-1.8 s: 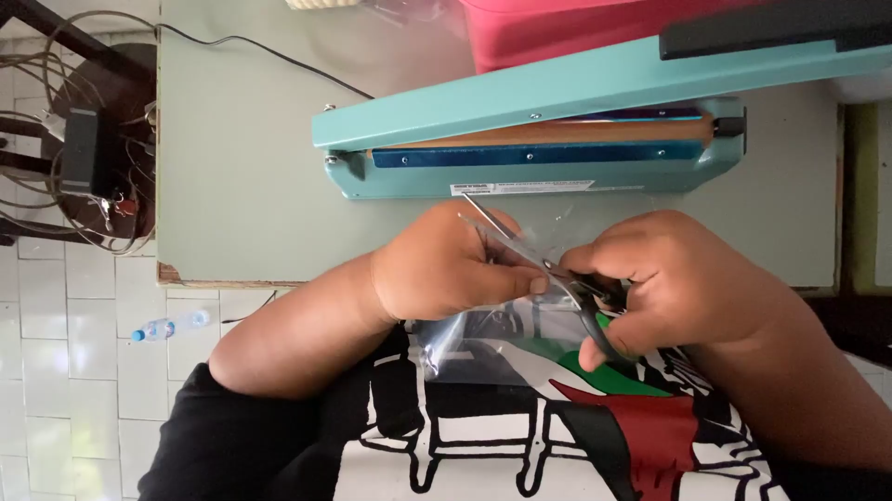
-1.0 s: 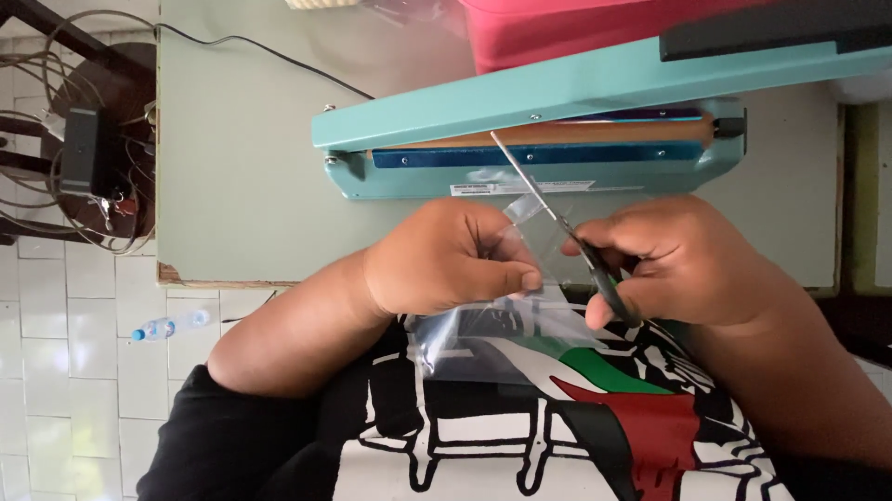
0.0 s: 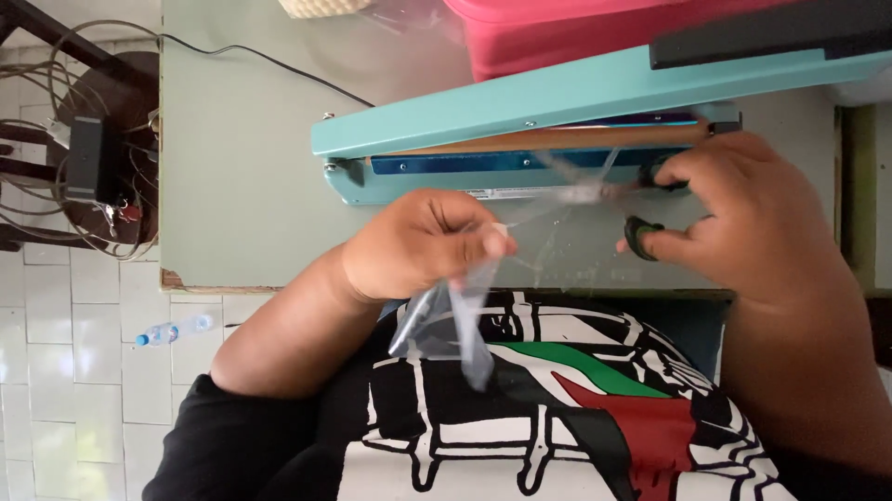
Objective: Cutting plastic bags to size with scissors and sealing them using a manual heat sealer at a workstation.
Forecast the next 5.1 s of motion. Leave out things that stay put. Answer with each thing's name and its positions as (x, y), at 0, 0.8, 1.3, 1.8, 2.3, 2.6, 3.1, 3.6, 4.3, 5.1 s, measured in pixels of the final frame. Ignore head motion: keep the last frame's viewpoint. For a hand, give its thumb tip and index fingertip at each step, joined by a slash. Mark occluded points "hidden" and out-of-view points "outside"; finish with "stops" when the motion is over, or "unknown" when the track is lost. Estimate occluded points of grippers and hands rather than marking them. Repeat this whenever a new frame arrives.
clear plastic bag: (453, 309) (440, 301) (463, 336) (471, 287) (501, 179) (523, 150) (540, 210) (551, 183) (549, 225) (535, 220)
scissors with green and black handles: (610, 195) (573, 223) (583, 233) stops
left hand: (503, 242)/(502, 262) (479, 229)/(480, 251) (530, 280)/(511, 301) (508, 201)/(521, 211) (399, 124)/(417, 129) (408, 151)/(401, 138) (465, 186)/(479, 175) (454, 230)/(477, 193) (507, 220)/(545, 217) (497, 210)/(547, 218)
right hand: (641, 243)/(671, 176) (588, 258)/(605, 261) (548, 279)/(549, 279) (610, 190)/(593, 168) (541, 264)/(532, 253) (619, 190)/(613, 195) (610, 238)/(607, 161) (631, 207)/(630, 181) (608, 174)/(628, 151) (748, 147)/(836, 71)

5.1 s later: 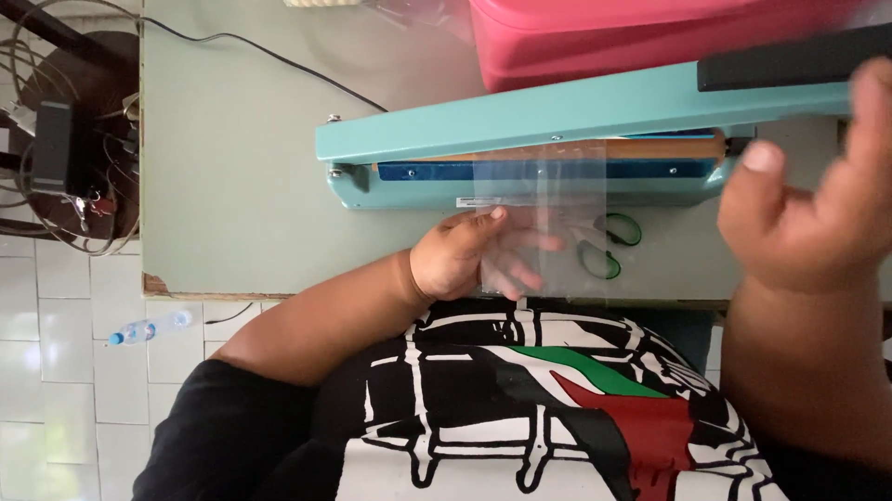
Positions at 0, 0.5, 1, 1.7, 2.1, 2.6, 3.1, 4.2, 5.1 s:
clear plastic bag: (541, 220) (539, 222) (536, 223) (537, 223) (537, 223) (538, 223) (539, 223) (542, 232) (556, 174)
left hand: (503, 210)/(551, 218) (502, 211)/(547, 219) (501, 210)/(545, 221) (501, 213)/(542, 226) (502, 212)/(543, 225) (503, 212)/(543, 227) (502, 212)/(542, 225) (508, 229)/(550, 215) (549, 358)/(571, 208)
right hand: (769, 153)/(866, 79) (738, 144)/(786, 96) (721, 148)/(761, 107) (714, 151)/(754, 111) (715, 151)/(751, 115) (713, 153)/(753, 114) (717, 150)/(753, 114) (598, 187)/(589, 184) (682, 176)/(687, 174)

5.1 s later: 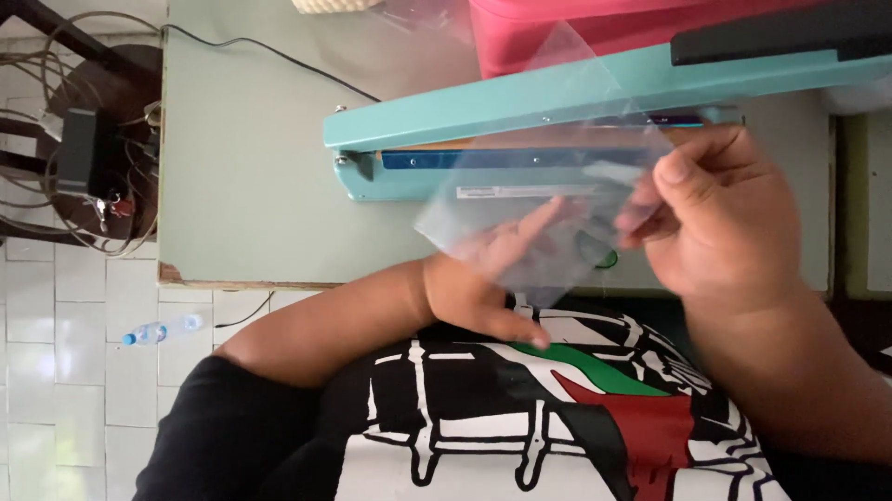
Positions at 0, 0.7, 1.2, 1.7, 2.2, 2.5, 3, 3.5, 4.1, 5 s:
clear plastic bag: (546, 167) (485, 134) (447, 118) (427, 119) (383, 171) (371, 163) (409, 129) (430, 131) (432, 139) (447, 158)
scissors with green and black handles: (588, 231) (588, 231) (562, 215) (550, 217) (571, 228) (619, 236) (547, 236) (546, 232) (546, 235) (553, 237)
left hand: (542, 346)/(561, 198) (546, 192)/(543, 142) (518, 172)/(503, 179) (502, 168)/(484, 179) (478, 163)/(467, 159) (445, 144)/(455, 146) (497, 166)/(482, 166) (521, 172)/(517, 182) (530, 180)/(522, 191) (546, 202)/(539, 207)
right hand: (665, 166)/(670, 164) (592, 195)/(600, 199) (579, 234)/(586, 212) (563, 238)/(553, 194) (591, 244)/(582, 212) (635, 309)/(621, 232) (563, 310)/(528, 231) (532, 309)/(534, 245) (536, 310)/(535, 247) (535, 308)/(540, 250)

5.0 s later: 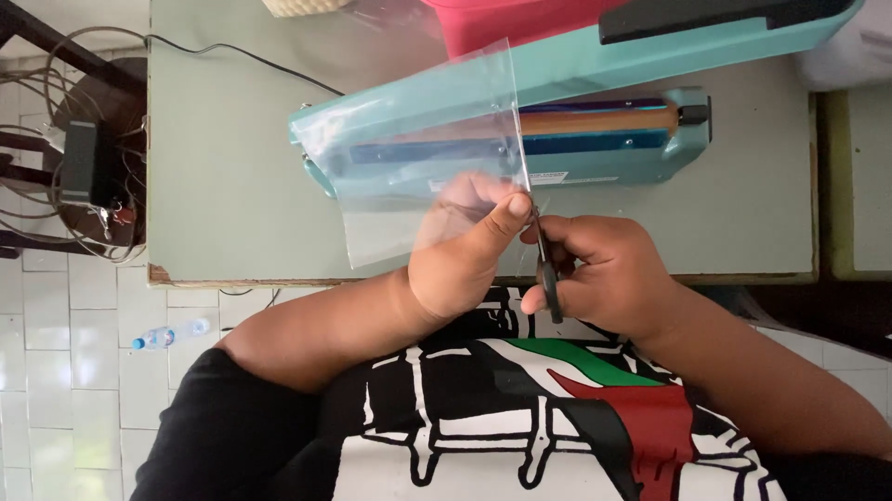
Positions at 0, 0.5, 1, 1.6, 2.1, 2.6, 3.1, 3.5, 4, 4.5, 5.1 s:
clear plastic bag: (425, 156) (433, 168) (432, 201) (463, 238) (447, 253) (430, 282) (422, 282) stops
scissors with green and black handles: (539, 232) (544, 235) (547, 248) (541, 267) (543, 262) (537, 268) (536, 269) (535, 275) (530, 274) stops
left hand: (527, 197)/(522, 203) (524, 213)/(520, 213) (167, 205)/(361, 112) (461, 204)/(457, 192) (460, 194)/(444, 205) (466, 218)/(424, 265) (470, 223)/(435, 266) (472, 226)/(448, 263) (475, 241)/(449, 254) (468, 223)/(428, 251) (470, 234)/(412, 248)
right hand: (522, 306)/(527, 247) (525, 310)/(536, 242) (550, 338)/(541, 263) (551, 341)/(527, 275) (561, 343)/(537, 279) (567, 357)/(536, 285) (568, 359)/(535, 278) (566, 361)/(536, 283) (557, 360)/(532, 291) (560, 361)/(532, 286) (557, 363)/(526, 285)

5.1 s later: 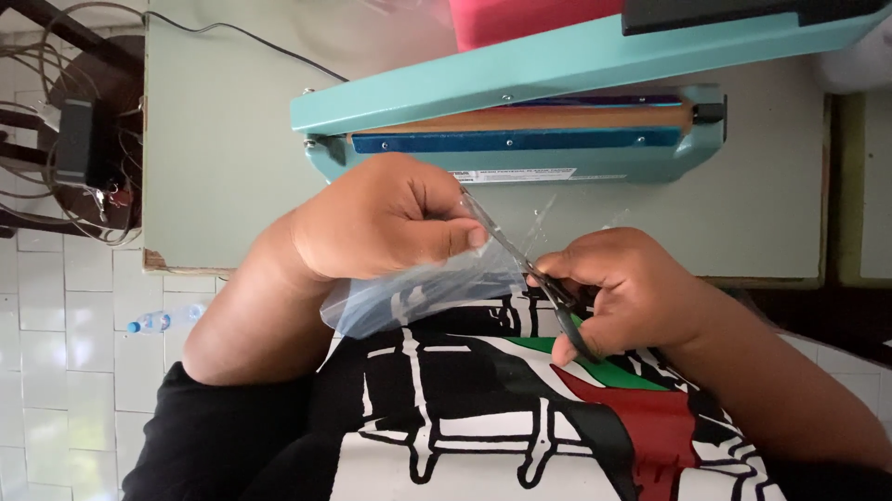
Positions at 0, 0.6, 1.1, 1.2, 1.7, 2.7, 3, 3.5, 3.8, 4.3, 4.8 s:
clear plastic bag: (425, 283) (427, 284) (426, 289) (424, 288) (424, 291) (425, 296) (422, 296) (419, 298) (417, 298) (466, 230) (507, 212)
scissors with green and black handles: (534, 273) (531, 268) (530, 269) (529, 270) (528, 269) (533, 271) (530, 270) (531, 270) (536, 249) (558, 229) (559, 222)
left hand: (478, 231)/(418, 243) (480, 237)/(435, 257) (485, 242)/(429, 259) (485, 244)/(422, 257) (489, 246)/(427, 262) (502, 259)/(450, 281) (499, 259)/(472, 287) (497, 264)/(452, 286) (493, 262)/(456, 281) (424, 164)/(425, 213) (448, 147)/(477, 147)
right hand: (561, 364)/(531, 284) (552, 353)/(534, 291) (551, 357)/(534, 291) (548, 354)/(531, 291) (549, 354)/(529, 288) (558, 365)/(539, 287) (551, 358)/(538, 293) (559, 363)/(534, 286) (545, 332)/(536, 274) (573, 255)/(575, 236) (602, 263)/(541, 210)

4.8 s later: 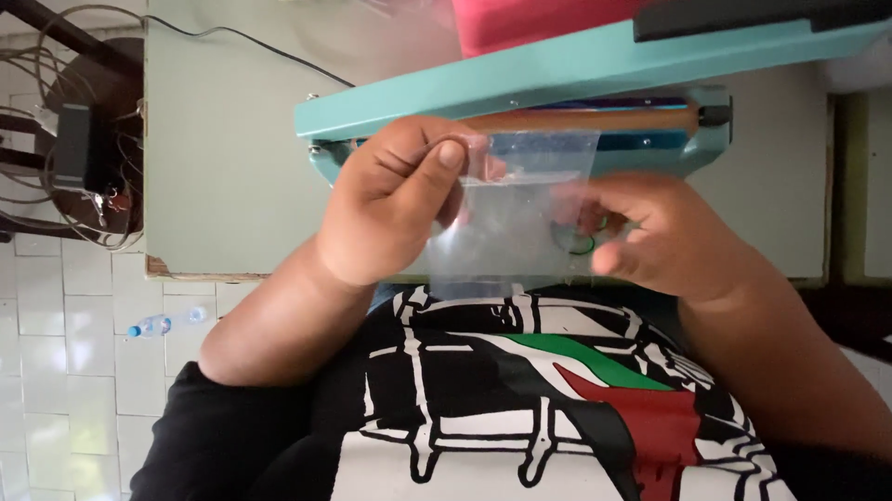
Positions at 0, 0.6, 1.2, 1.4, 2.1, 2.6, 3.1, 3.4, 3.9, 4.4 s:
clear plastic bag: (510, 212) (580, 219) (578, 189) (571, 219) (546, 254) (547, 263) (563, 198) (546, 202) (544, 271) (536, 254)
left hand: (451, 147)/(479, 147) (502, 189)/(519, 205) (491, 189)/(509, 174) (506, 222)/(519, 192) (544, 236)/(508, 249) (547, 250)/(524, 250) (533, 213)/(514, 227) (567, 284)/(533, 245) (560, 240)/(546, 238) (551, 234)/(536, 227)
right hand: (606, 261)/(543, 209) (657, 184)/(671, 122) (655, 175)/(652, 160) (629, 221)/(625, 203) (566, 260)/(571, 241) (565, 265)/(612, 262) (569, 241)/(575, 232) (554, 230)/(560, 224) (552, 231)/(571, 250) (558, 233)/(563, 230)

